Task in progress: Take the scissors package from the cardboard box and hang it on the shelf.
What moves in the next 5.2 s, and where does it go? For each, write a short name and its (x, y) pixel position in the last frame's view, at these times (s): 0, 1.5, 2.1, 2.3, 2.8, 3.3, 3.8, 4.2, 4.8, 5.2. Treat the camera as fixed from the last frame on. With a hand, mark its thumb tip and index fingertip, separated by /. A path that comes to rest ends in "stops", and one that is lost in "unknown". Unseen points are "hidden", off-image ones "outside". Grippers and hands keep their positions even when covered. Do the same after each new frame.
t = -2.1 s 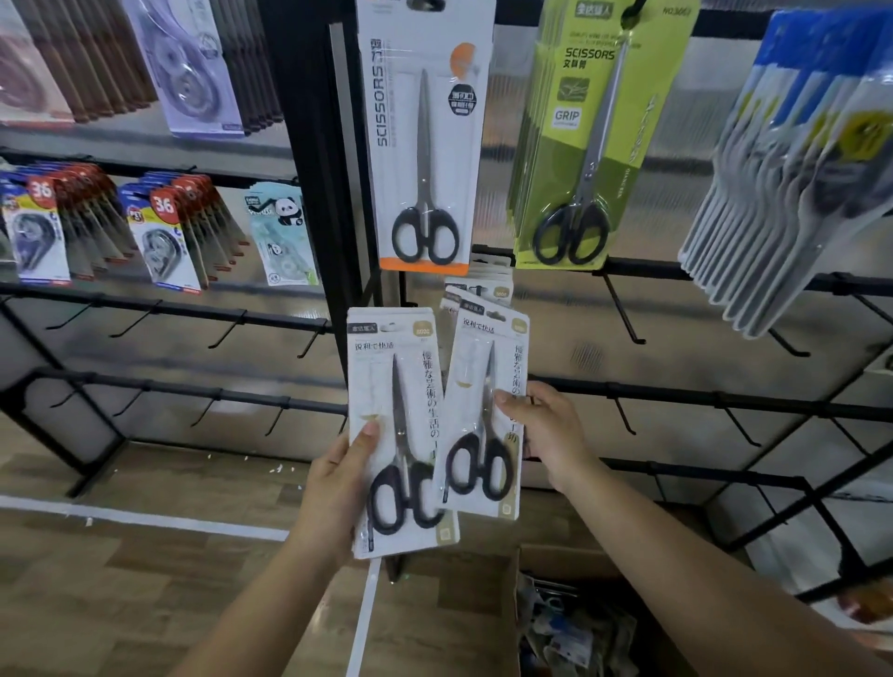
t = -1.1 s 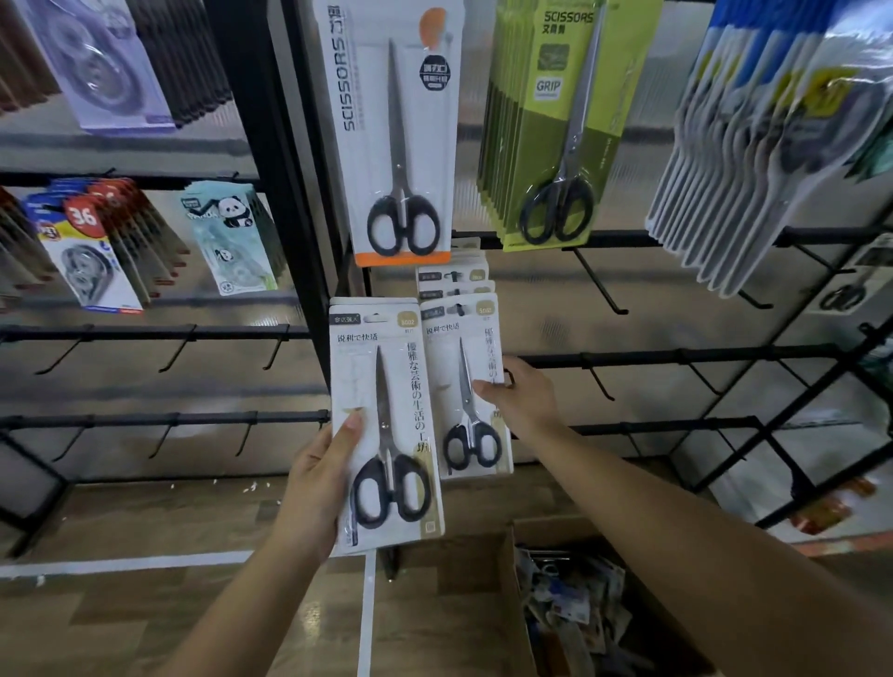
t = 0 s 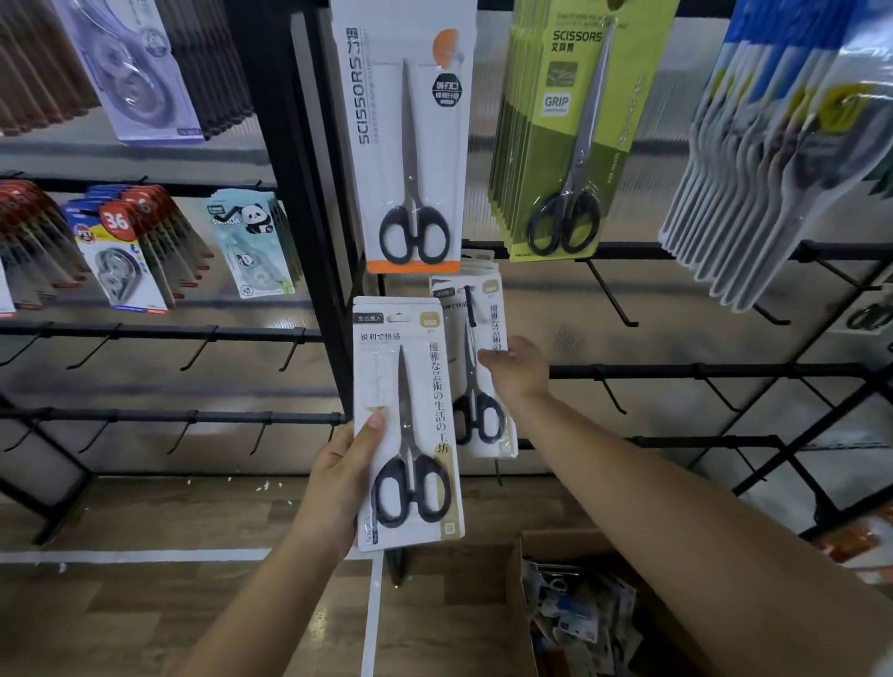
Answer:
white carded black scissors pack: (406, 422) (483, 410) (470, 346) (472, 343) hidden hidden hidden hidden hidden hidden
white carded black scissors pack: hidden (391, 421) (401, 412) (405, 410) (473, 418) (478, 369) (456, 359) stops
left hand: (383, 413)/(398, 415) (385, 434)/(393, 430) (390, 427)/(398, 426) (393, 425)/(403, 420) (403, 425)/(399, 422) (417, 444)/(419, 439) (501, 489)/(495, 485) (598, 570)/(586, 576) (593, 642)/(588, 640) (596, 636)/(572, 603)
right hand: (486, 351)/(502, 361) (489, 395)/(490, 399) (470, 395)/(480, 399) (443, 377)/(444, 396) (493, 408)/(492, 408) (494, 367)/(497, 382) (587, 474)/(583, 474) (776, 595)/(765, 592) (680, 676)/outside (604, 641)/(611, 636)

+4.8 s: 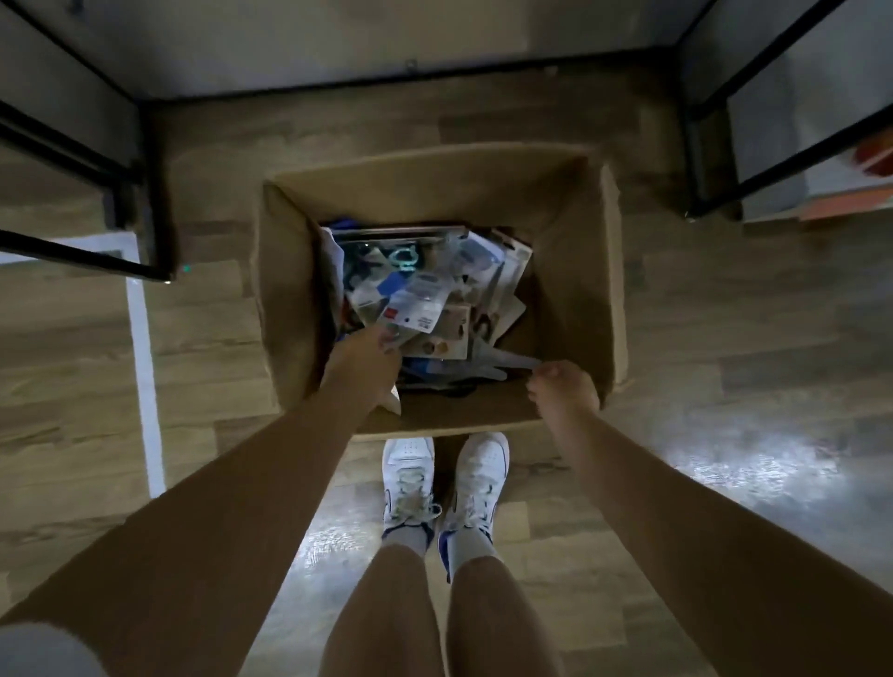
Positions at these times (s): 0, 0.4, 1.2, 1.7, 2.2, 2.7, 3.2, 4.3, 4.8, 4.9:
white and orange scissors pack: hidden hidden (446, 323) (515, 285) hidden hidden hidden hidden hidden hidden
blue-topped pouch of black scissors: hidden hidden (465, 371) (601, 383) hidden hidden hidden hidden hidden hidden
white scissors card with orange back label: hidden hidden (456, 267) (569, 199) hidden hidden hidden hidden hidden hidden
clear tapered scissors pouch: hidden hidden (474, 283) (589, 235) hidden hidden hidden hidden hidden hidden
left hand: (387, 347)/(388, 341) (443, 319)/(414, 280) (428, 298)/(404, 272) (468, 321)/(430, 297) unknown
right hand: (536, 375)/(531, 373) (457, 323)/(476, 313) (458, 322)/(459, 310) (585, 295)/(589, 275) unknown

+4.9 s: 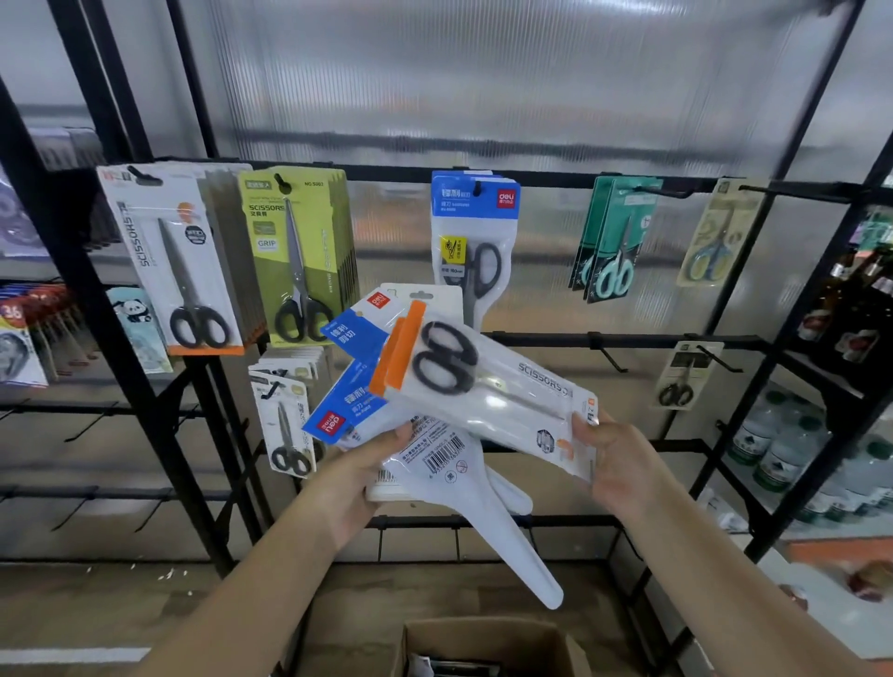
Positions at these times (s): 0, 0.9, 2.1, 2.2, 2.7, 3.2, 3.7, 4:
white and orange scissors pack: (491, 391) (480, 354) (487, 409) (474, 408) (457, 423) (441, 421) (268, 372) (193, 334)
white and orange scissors pack: hidden (429, 352) (457, 395) (451, 393) (420, 384) (278, 372) (123, 364) (53, 354)
blue-topped pouch of black scissors: (441, 449) (474, 462) (438, 482) (435, 483) (405, 502) (260, 463) (95, 452) (45, 443)
blue-topped pouch of red scissors: (360, 416) (421, 420) (370, 433) (366, 435) (322, 444) (162, 432) (13, 408) outside
white scissors card with orange back label: (426, 310) hidden (418, 342) (417, 342) (366, 347) (208, 315) (96, 293) (54, 282)
left hand: (421, 436)/(416, 405) (464, 435)/(455, 415) (420, 444)/(409, 422) (417, 448)/(407, 430) (376, 442)/(362, 436) (221, 420)/(212, 417) (70, 404)/(67, 385) (29, 399)/(21, 379)
right hand: (558, 417)/(547, 393) (517, 407)/(507, 404) (552, 409)/(541, 406) (534, 423)/(529, 412) (527, 417)/(529, 401) (499, 381)/(497, 366) (285, 298)/(285, 291) (178, 231)/(170, 226)

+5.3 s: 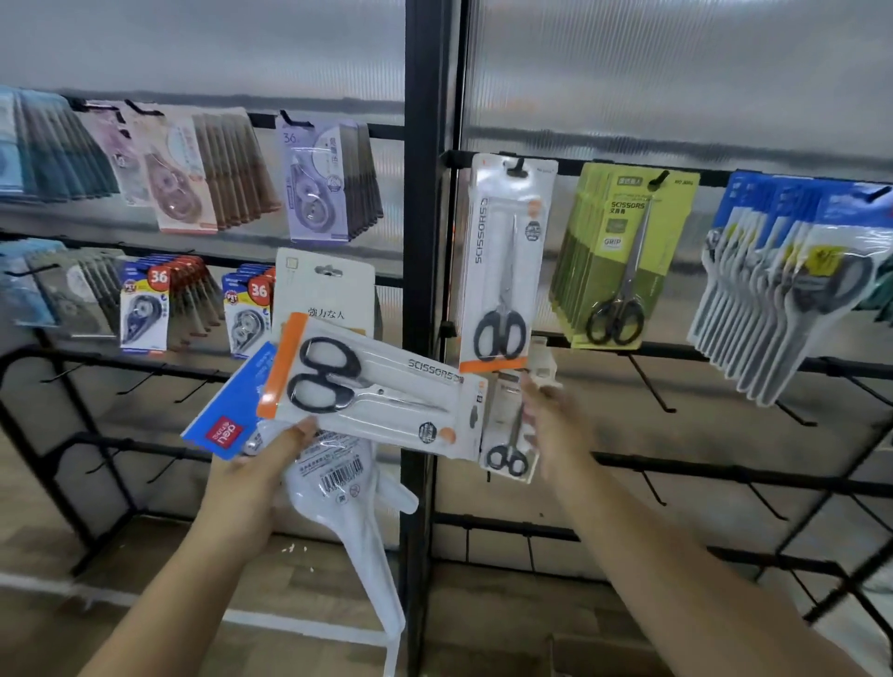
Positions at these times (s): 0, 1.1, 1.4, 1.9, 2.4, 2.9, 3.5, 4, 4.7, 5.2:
white and orange scissors pack: (374, 388) (503, 247) (506, 263) (493, 260) (513, 252) stops
blue-topped pouch of black scissors: (335, 477) (381, 427) (388, 417) (406, 417) (467, 441) (586, 437) outside outside outside outside
blue-topped pouch of red scissors: (251, 426) (306, 386) (308, 377) (320, 376) (383, 397) (495, 401) (686, 364) (744, 372) (753, 354) (737, 354)
white scissors card with orange back label: (325, 314) (355, 302) (358, 292) (374, 294) (442, 315) (525, 318) (738, 284) (803, 290) (779, 299) (756, 300)
left hand: (310, 426)/(308, 399) (350, 385)/(352, 379) (358, 376)/(355, 365) (388, 371)/(367, 364) (434, 403)/(435, 382) (493, 379)/(507, 383) (711, 362)/(704, 343) (782, 364)/(740, 342) (778, 332)/(719, 320) (740, 340)/(717, 318)
right hand: (512, 368)/(515, 389) (538, 182)/(553, 154) (527, 181)/(545, 122) (529, 253)/(548, 180) (478, 367)/(492, 353) (578, 382)/(571, 359) (741, 325)/(769, 354) (779, 335)/(806, 293) outside (840, 306)/(886, 283)

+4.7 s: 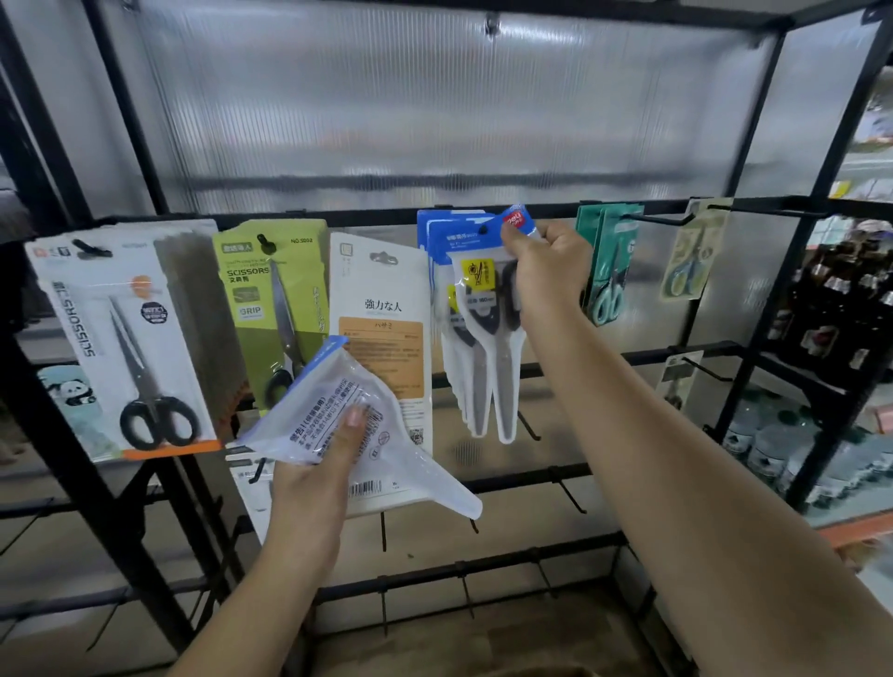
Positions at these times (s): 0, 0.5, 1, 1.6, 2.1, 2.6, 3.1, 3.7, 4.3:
blue-topped pouch of black scissors: (494, 300) (467, 314) (467, 314) (467, 314) (467, 314) hidden hidden hidden hidden
blue-topped pouch of red scissors: (349, 426) (333, 429) (362, 444) (498, 273) (509, 292) (496, 305) (483, 319) stops
white scissors card with orange back label: (382, 356) (361, 361) (383, 384) (365, 371) (347, 372) (359, 374) (403, 409) (370, 413) (298, 553)
left hand: (358, 401)/(348, 384) (342, 410)/(329, 387) (373, 427)/(372, 411) (373, 421)/(359, 380) (355, 422)/(337, 379) (369, 425)/(352, 380) (394, 450)/(386, 409) (309, 482)/(329, 449) (176, 579)/(206, 543)
right hand: (503, 223)/(511, 241) (482, 339)/(514, 312) (375, 475)/(412, 465) (497, 313)/(510, 213) (520, 347)/(530, 250) (508, 380)/(515, 291) (397, 411)/(389, 387) (366, 427)/(404, 361) (303, 566)/(329, 507)

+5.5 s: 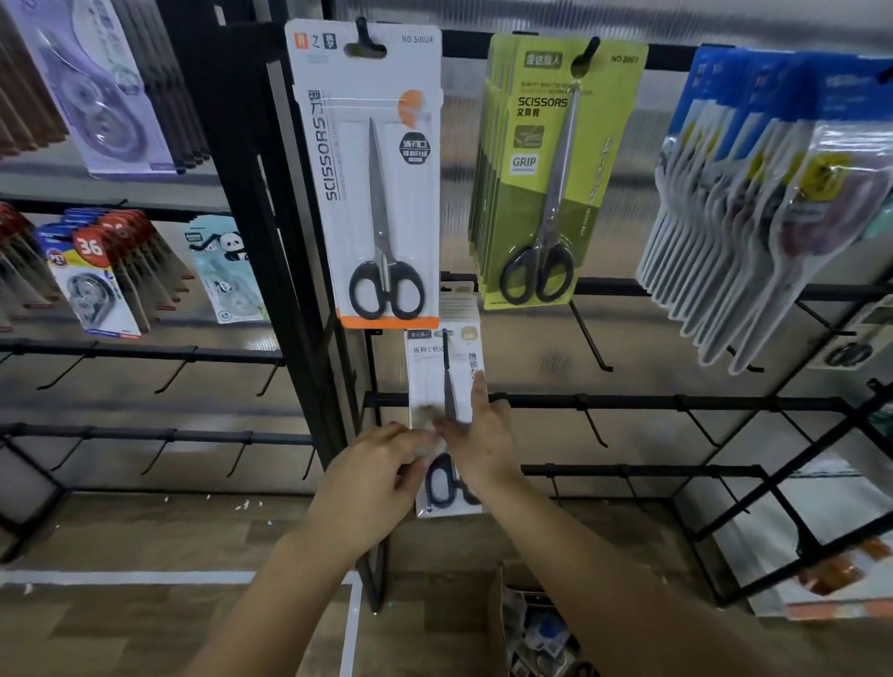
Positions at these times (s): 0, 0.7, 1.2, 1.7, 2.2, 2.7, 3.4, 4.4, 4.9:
pale yellow packs of blue scissors: hidden hidden hidden (586, 648) (553, 662) (594, 665) (820, 585) (794, 411) outside
white-topped scissors pouch with blue patch: hidden hidden (588, 626) (588, 626) (549, 629) (608, 645) (858, 570) outside (869, 365)
left hand: (424, 460)/(440, 440) (539, 552)/(537, 553) (677, 627)/(666, 611) (555, 654)/(564, 654) (545, 644)/(530, 626) outside/(569, 641) (791, 594)/(731, 512) (815, 419)/(822, 382) outside
right hand: (436, 411)/(475, 367) (588, 595)/(583, 549) outside/(778, 641) outside (550, 625)/(545, 636) (602, 658)/(606, 652) outside/(841, 573) outside outside

